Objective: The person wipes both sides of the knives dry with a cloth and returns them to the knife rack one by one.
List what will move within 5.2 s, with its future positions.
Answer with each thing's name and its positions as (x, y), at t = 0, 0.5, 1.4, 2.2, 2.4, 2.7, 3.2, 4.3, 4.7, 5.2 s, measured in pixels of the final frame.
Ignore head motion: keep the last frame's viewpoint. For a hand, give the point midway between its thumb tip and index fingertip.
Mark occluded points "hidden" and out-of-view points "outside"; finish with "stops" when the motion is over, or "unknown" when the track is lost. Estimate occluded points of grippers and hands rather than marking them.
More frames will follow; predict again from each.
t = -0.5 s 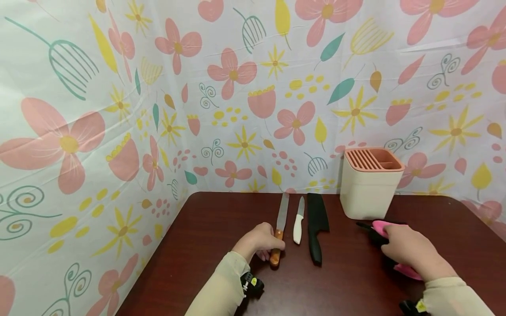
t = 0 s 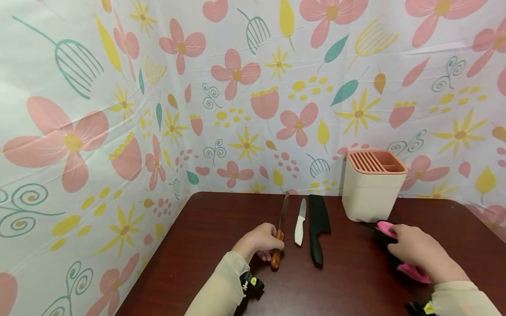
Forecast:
wooden-handled knife: (281, 227) (281, 225) (284, 208) (284, 201) (284, 202) (283, 200) (283, 200) (277, 206) stops
pink and black cloth: hidden (405, 249) (383, 222) (309, 151) (296, 150) (284, 155) (282, 157) (271, 185) (268, 188) (273, 188)
left hand: (288, 245) (292, 235) (296, 219) (297, 212) (297, 212) (296, 211) (296, 209) (291, 206) stops

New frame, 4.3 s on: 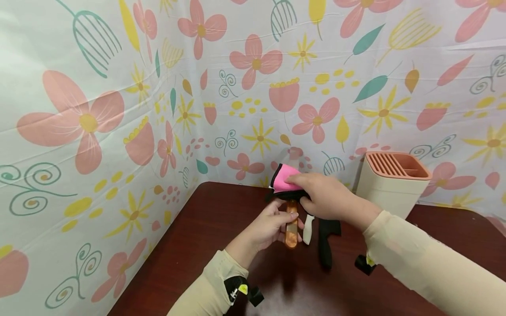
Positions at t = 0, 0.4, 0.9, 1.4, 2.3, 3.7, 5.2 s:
wooden-handled knife: (292, 205) (291, 206) (294, 206) (294, 197) (298, 199) (305, 222) (320, 221)
pink and black cloth: (289, 183) (287, 186) (294, 187) (303, 155) (300, 155) (305, 201) (335, 174)
left hand: (306, 206) (307, 210) (308, 207) (308, 207) (311, 210) (320, 224) (333, 234)
right hand: (303, 189) (303, 192) (308, 185) (319, 143) (315, 159) (321, 207) (348, 181)

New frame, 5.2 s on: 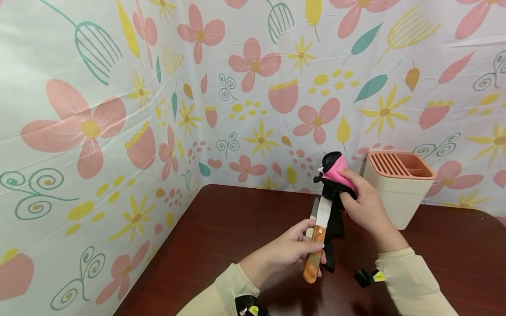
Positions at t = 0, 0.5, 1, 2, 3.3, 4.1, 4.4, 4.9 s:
wooden-handled knife: (321, 222) (316, 219) (307, 217) (305, 214) (300, 229) (291, 185) (291, 192) (291, 198)
pink and black cloth: (336, 175) (327, 184) (314, 194) (312, 196) (306, 204) (303, 220) (303, 226) (315, 236)
left hand: (334, 235) (330, 234) (322, 222) (315, 210) (312, 208) (306, 206) stops
right hand: (349, 181) (340, 191) (328, 201) (322, 200) (314, 210) (311, 232) (314, 241) (326, 242)

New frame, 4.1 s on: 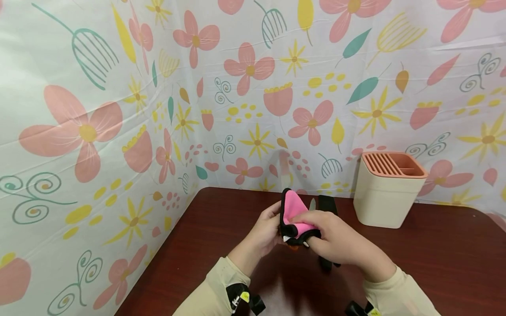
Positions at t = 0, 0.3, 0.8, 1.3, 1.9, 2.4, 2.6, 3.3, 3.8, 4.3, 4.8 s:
wooden-handled knife: (286, 186) (287, 192) (287, 198) (292, 199) (290, 195) (289, 197) (290, 197) (290, 199) (291, 199) (294, 224) (295, 189)
pink and black cloth: (298, 219) (298, 226) (310, 235) (317, 217) (303, 214) (299, 227) (299, 230) (302, 239) (319, 223) (304, 207) (301, 215)
right hand: (307, 231) (309, 240) (320, 241) (322, 210) (311, 217) (306, 231) (305, 238) (311, 249) (321, 218) (312, 211) (309, 218)

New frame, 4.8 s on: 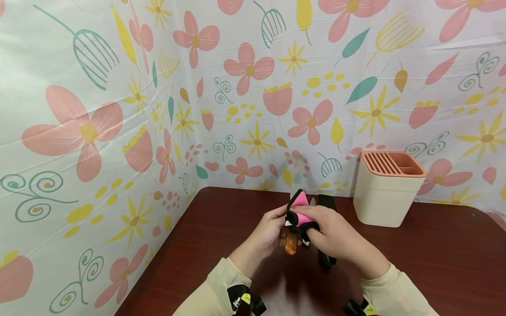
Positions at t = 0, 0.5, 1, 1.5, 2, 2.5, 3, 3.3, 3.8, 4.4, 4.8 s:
wooden-handled knife: (294, 188) (292, 193) (291, 197) (288, 198) (282, 196) (281, 196) (281, 196) (281, 197) (283, 198) (281, 199) (277, 200)
pink and black cloth: (300, 214) (299, 220) (296, 230) (296, 237) (301, 242) (308, 240) stops
left hand: (305, 208) (302, 207) (300, 207) (294, 205) (288, 201) (292, 202) (295, 205) stops
right hand: (308, 217) (307, 227) (305, 245) (304, 250) (310, 250) (314, 246) stops

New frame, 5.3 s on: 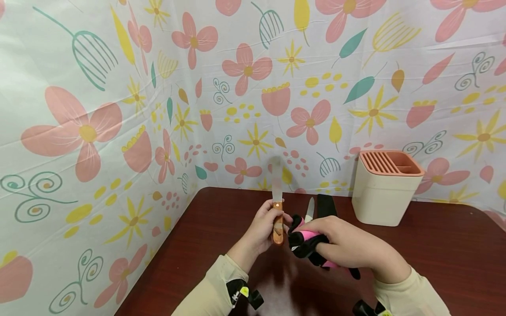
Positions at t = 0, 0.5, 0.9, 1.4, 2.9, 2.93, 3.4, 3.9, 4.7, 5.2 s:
wooden-handled knife: (277, 198) (280, 198) (283, 198) (287, 201) (291, 202) (291, 202) (292, 203) (291, 203) (291, 214) (294, 218)
pink and black cloth: (308, 240) (316, 241) (325, 225) (314, 181) (290, 162) (290, 162) (290, 166) (288, 179) (288, 198) (295, 203)
left hand: (291, 206) (293, 209) (296, 209) (300, 211) (304, 213) (304, 213) (305, 214) (305, 212) (306, 218) (310, 222)
right hand: (317, 243) (318, 237) (332, 216) (322, 171) (301, 164) (301, 164) (304, 165) (300, 176) (302, 201) (306, 208)

